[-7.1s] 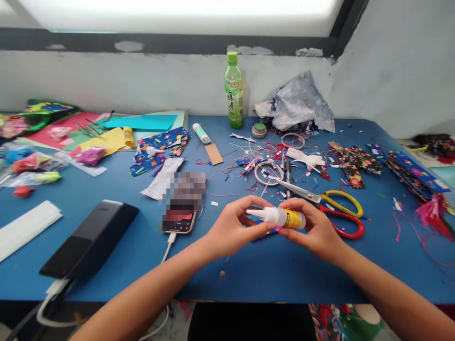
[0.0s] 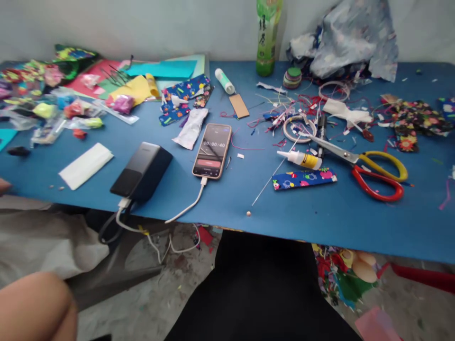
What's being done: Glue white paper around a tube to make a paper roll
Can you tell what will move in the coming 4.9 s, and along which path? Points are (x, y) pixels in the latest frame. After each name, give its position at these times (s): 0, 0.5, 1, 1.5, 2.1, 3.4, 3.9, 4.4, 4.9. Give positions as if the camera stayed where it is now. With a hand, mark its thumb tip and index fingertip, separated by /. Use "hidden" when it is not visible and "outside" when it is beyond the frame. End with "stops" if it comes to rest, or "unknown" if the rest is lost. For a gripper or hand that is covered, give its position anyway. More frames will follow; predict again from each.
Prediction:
white and green glue stick tube: (225, 81) (230, 100) (250, 109) (292, 156) (290, 174) (286, 201) (290, 190) (287, 193) (284, 199)

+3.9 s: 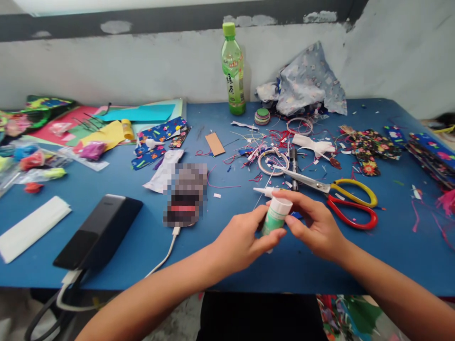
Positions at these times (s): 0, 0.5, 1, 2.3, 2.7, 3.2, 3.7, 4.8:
white and green glue stick tube: (275, 219) (272, 223) (269, 231) (272, 217) (279, 205) (283, 211) (285, 218) (266, 239)
left hand: (282, 231)/(278, 223) (282, 232)/(275, 222) (275, 216)/(281, 235) (275, 229)/(279, 210) (271, 227)/(268, 196) (273, 228)/(268, 202) (265, 211)/(267, 201) (277, 230)/(275, 226)
right hand: (283, 217)/(269, 196) (286, 221)/(276, 197) (286, 224)/(279, 200) (292, 231)/(303, 221) (313, 190)/(299, 189) (293, 190)/(290, 221) (297, 205)/(297, 248) (278, 227)/(289, 242)

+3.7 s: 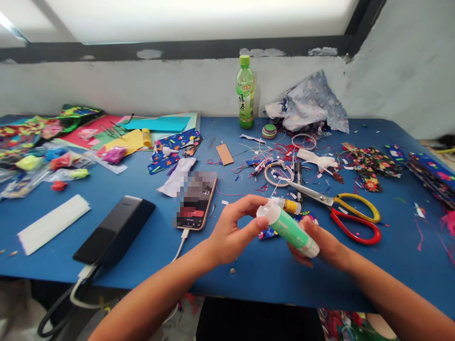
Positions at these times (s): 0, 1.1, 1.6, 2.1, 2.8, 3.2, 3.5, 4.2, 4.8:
white and green glue stick tube: (288, 229) (274, 246) (276, 243) (276, 245) (276, 249) (277, 249) (277, 246) (276, 245) (278, 249)
left hand: (273, 218)/(273, 210) (283, 238)/(280, 235) (284, 240)/(280, 230) (282, 244)/(280, 230) (280, 246)/(281, 235) (282, 246)/(281, 235) (280, 246)/(283, 231) (280, 243)/(284, 231) (279, 253)/(288, 232)
right hand: (301, 215)/(301, 258) (283, 235)/(293, 251) (284, 234)/(289, 249) (283, 237)/(291, 254) (284, 240)/(294, 257) (285, 239)/(293, 255) (284, 240)/(294, 256) (283, 239)/(291, 254) (284, 246)/(293, 262)

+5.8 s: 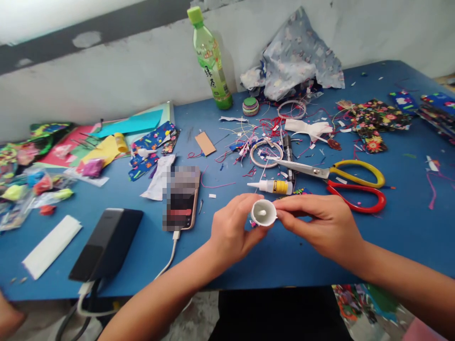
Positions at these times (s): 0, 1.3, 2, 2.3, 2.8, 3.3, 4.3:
white and green glue stick tube: (263, 214) (270, 219) (261, 226) (267, 216) (269, 212) (265, 217) (253, 195)
green and white label scrap: hidden hidden hidden hidden hidden (287, 209) (305, 200)
left hand: (269, 223)/(265, 201) (274, 221)/(266, 201) (263, 221)/(273, 207) (271, 218)/(270, 205) (281, 222)/(273, 207) (250, 200)/(264, 191) (235, 191)/(239, 173)
right hand: (276, 212)/(267, 215) (277, 210)/(284, 207) (279, 220)/(300, 219) (282, 212)/(292, 209) (270, 211)/(282, 224) (289, 212)/(302, 235) (303, 195)/(290, 202)

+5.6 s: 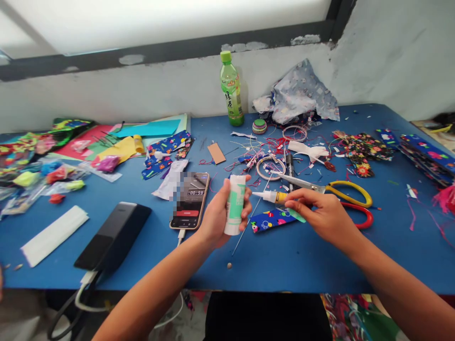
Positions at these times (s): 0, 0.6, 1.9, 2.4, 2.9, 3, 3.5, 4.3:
white and green glue stick tube: (235, 205) (252, 218) (255, 218) (254, 213) (271, 236) (271, 235) (263, 212) (265, 215)
left hand: (236, 177)/(251, 177) (259, 209)/(261, 201) (262, 203)/(265, 200) (259, 202)/(262, 198) (276, 225)/(283, 210) (275, 225)/(283, 209) (270, 213)/(276, 197) (272, 216)/(273, 195)
right hand: (284, 202)/(283, 205) (281, 207)/(277, 193) (300, 180)/(297, 186) unknown

